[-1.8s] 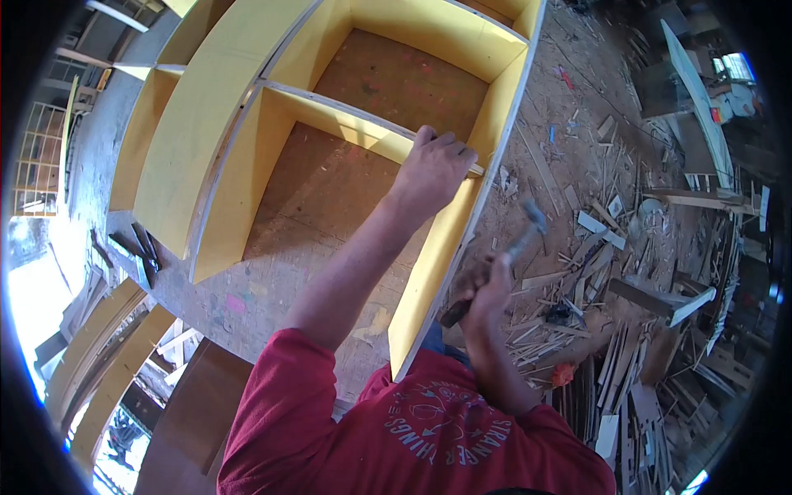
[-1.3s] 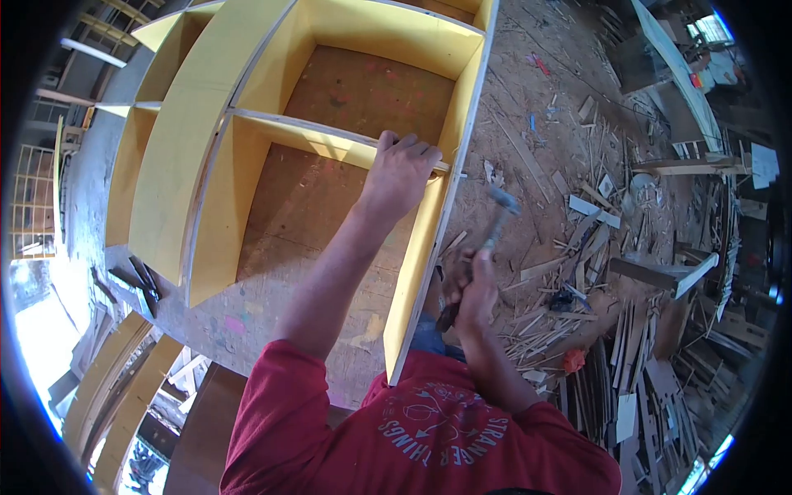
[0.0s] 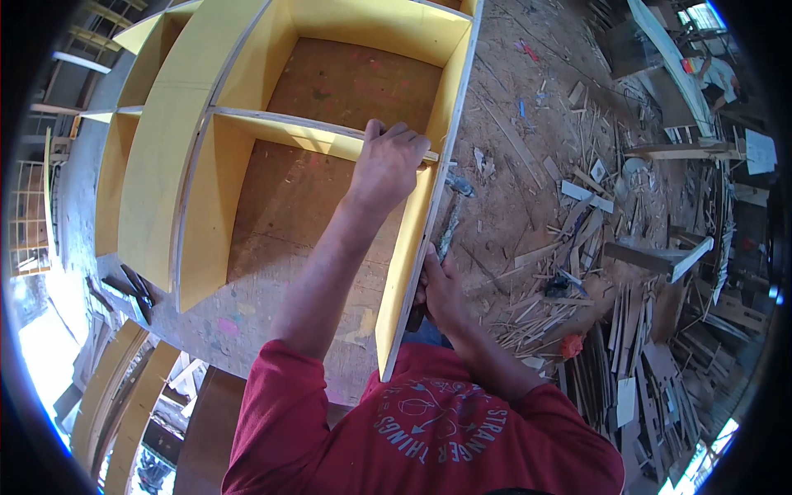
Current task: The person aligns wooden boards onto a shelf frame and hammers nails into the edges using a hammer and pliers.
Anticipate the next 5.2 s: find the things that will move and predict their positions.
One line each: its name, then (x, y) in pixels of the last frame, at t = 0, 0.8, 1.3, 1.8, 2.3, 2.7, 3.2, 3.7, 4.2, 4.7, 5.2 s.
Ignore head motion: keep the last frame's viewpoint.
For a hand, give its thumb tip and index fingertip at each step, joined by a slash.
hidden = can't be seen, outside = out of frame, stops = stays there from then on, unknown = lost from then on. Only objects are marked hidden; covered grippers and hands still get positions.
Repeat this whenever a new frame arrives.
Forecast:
metal hammer with dark handle: (447, 235) (479, 234) (458, 207) (457, 205) (455, 205) (492, 230) (488, 238) (486, 236) (458, 237) (512, 240) (471, 231)
right hand: (429, 246)/(421, 259) (470, 243)/(455, 247) (410, 241)/(436, 220) (409, 241)/(434, 222) (408, 239)/(433, 224) (487, 237)/(466, 242) (474, 243)/(453, 250) (480, 243)/(462, 252) (439, 246)/(431, 259) (488, 237)/(477, 250) (456, 248)/(454, 257)

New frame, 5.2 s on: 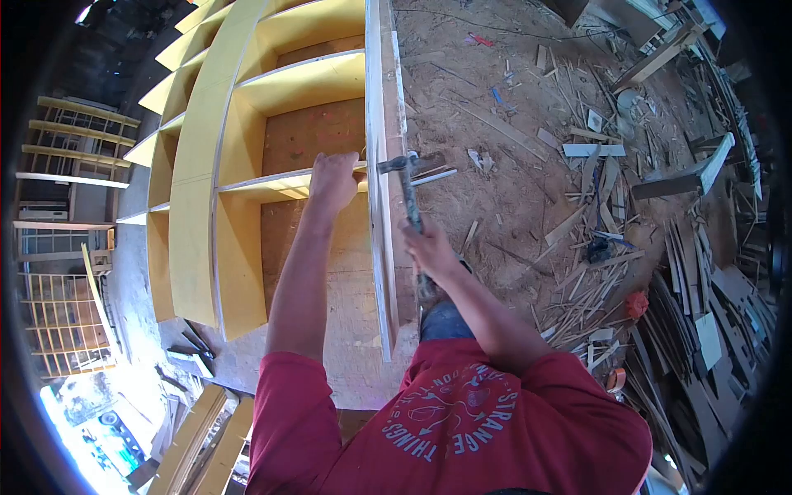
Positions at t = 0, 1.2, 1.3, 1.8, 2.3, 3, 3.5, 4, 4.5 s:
metal hammer with dark handle: (411, 208) (389, 171) (391, 168) (412, 210) (452, 185) (516, 55) outside outside outside
left hand: (358, 174)/(351, 171) (359, 175)/(359, 162) (359, 176)/(359, 162) (352, 178)/(349, 165) (359, 175)/(355, 165) (362, 135)/(360, 125) outside outside outside
right hand: (403, 225)/(407, 234) (417, 193)/(429, 182) (418, 188)/(429, 178) (401, 218)/(396, 235) (445, 204)/(448, 220) (509, 66)/(514, 75) outside outside outside

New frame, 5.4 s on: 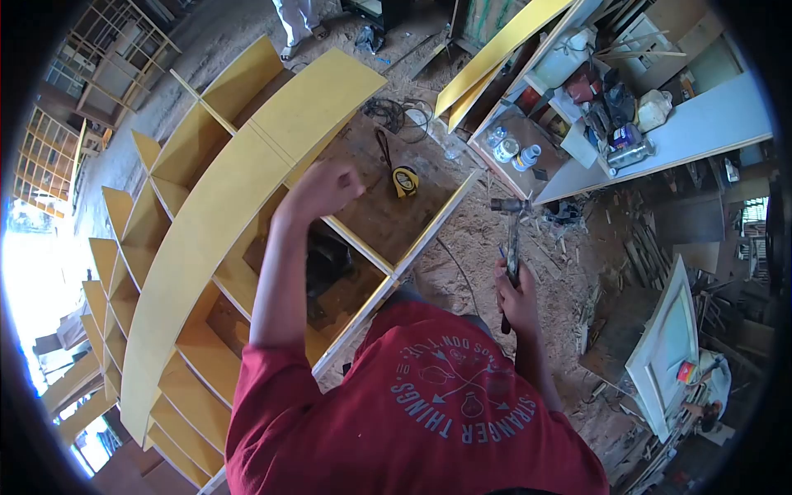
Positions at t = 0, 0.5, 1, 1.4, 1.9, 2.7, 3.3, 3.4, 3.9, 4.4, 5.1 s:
metal hammer with dark handle: (512, 247) (513, 230) (514, 218) (498, 267) (400, 420) outside outside outside (224, 485) (230, 482) (232, 483)
small metal nail: hidden hidden (391, 162) (414, 356) outside outside outside outside hidden hidden hidden
left hand: (359, 190)/(353, 190) (371, 174)/(373, 172) (379, 159)/(389, 159) (403, 365)/(399, 354) outside outside outside outside (218, 491)/(220, 488) (223, 479)/(220, 475) (219, 480)/(217, 476)
right hand: (497, 273)/(499, 267) (496, 251)/(499, 249) (501, 243)/(500, 239) (498, 289)/(490, 285) (415, 432)/(413, 424) outside outside/(245, 492) outside/(235, 491) (227, 490)/(226, 484) (234, 489)/(233, 482) (234, 489)/(236, 483)

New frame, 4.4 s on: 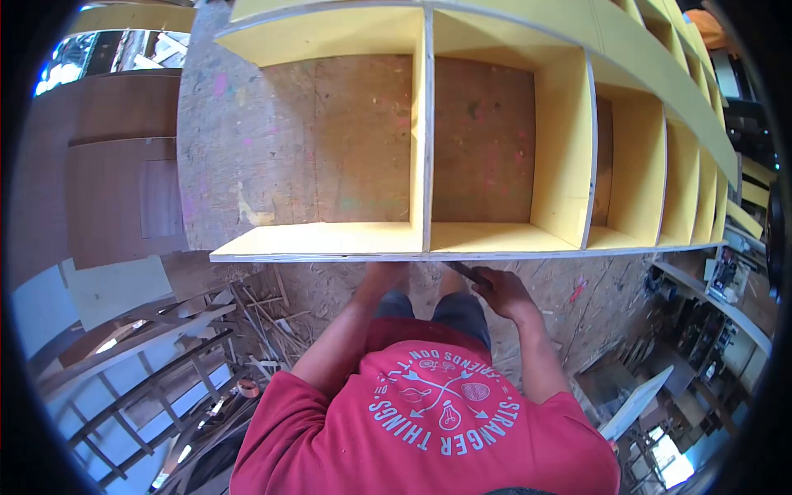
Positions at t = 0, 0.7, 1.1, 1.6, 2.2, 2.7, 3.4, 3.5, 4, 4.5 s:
metal hammer with dark handle: (455, 267) (469, 272) (439, 263) (391, 177) (374, 183) (462, 305) (445, 293) (443, 296) stops
left hand: (411, 250)/(410, 238) (410, 247)/(408, 233) (404, 250)/(403, 242) (411, 246)/(406, 226) (406, 247)/(406, 237) (416, 248)/(411, 229) (420, 245)/(414, 226) (418, 243)/(410, 225) (414, 239)/(408, 222) (414, 241)/(403, 223)
right hand: (476, 289)/(476, 273) (481, 290)/(487, 279) (504, 289)/(494, 257) (397, 217)/(398, 206) (426, 207)/(433, 202) (491, 327)/(498, 313) (474, 306)/(466, 290) (474, 305)/(465, 289) (473, 305)/(465, 293) (472, 305)/(460, 294)

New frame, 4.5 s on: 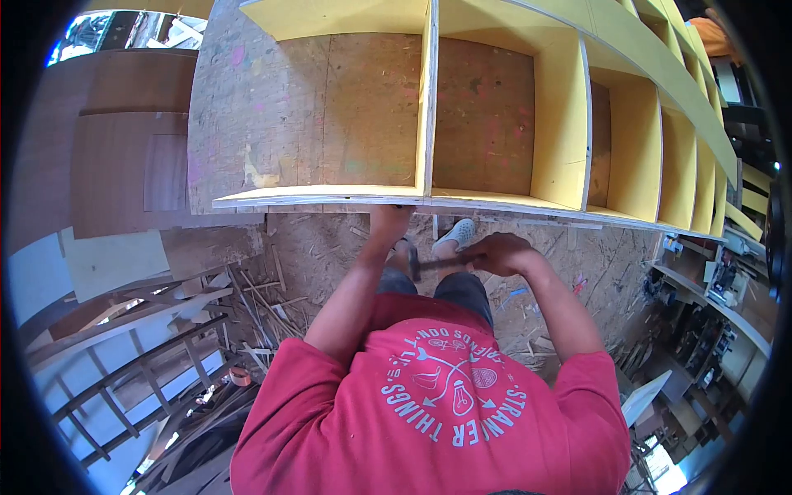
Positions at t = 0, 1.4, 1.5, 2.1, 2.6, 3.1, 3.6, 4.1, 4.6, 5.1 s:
metal hammer with dark handle: (442, 264) (443, 282) (448, 276) (458, 298) (451, 246) (458, 291) (457, 248) (455, 234) (462, 282) (451, 250)
left hand: (416, 204)/(406, 188) (339, 181)/(341, 183) (340, 180)/(338, 186) (336, 179)/(338, 189) (336, 179)/(338, 189) (333, 179)/(337, 181) (331, 178)/(336, 176) (335, 179)/(338, 187) (331, 180)/(336, 175) (337, 179)/(339, 184)
right hand: (473, 267)/(461, 258) (479, 287)/(472, 275) (481, 281)/(472, 267) (485, 293)/(487, 286) (483, 257)/(484, 256) (489, 276)/(489, 272) (488, 252)/(484, 246) (485, 240)/(483, 236) (492, 273)/(484, 266) (486, 255)/(477, 243)

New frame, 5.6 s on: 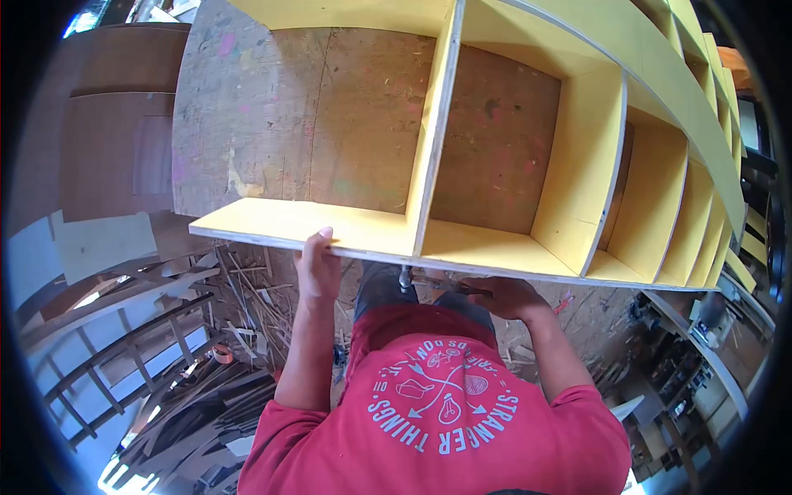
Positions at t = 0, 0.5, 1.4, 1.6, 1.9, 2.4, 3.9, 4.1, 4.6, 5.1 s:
metal hammer with dark handle: (439, 283) (440, 285) (484, 319) (526, 323) (602, 305) (627, 352) (716, 322) (727, 290) (721, 279) (716, 277)
left hand: (323, 230)/(320, 213) (325, 236)/(319, 215) (311, 225)/(317, 209) (319, 225)/(327, 211) (312, 219)/(323, 209) (511, 262)/(511, 234) (716, 318)/(719, 309) (727, 297)/(726, 288) (722, 272)/(723, 271) (718, 273)/(716, 273)
right hand: (472, 301)/(465, 279) (465, 284)/(468, 259) (516, 341)/(503, 317) (554, 360)/(550, 329) (598, 351)/(607, 325) (604, 385)/(606, 370) (710, 335)/(709, 332) (721, 309)/(723, 301) (734, 272)/(735, 265) (723, 270)/(731, 255)

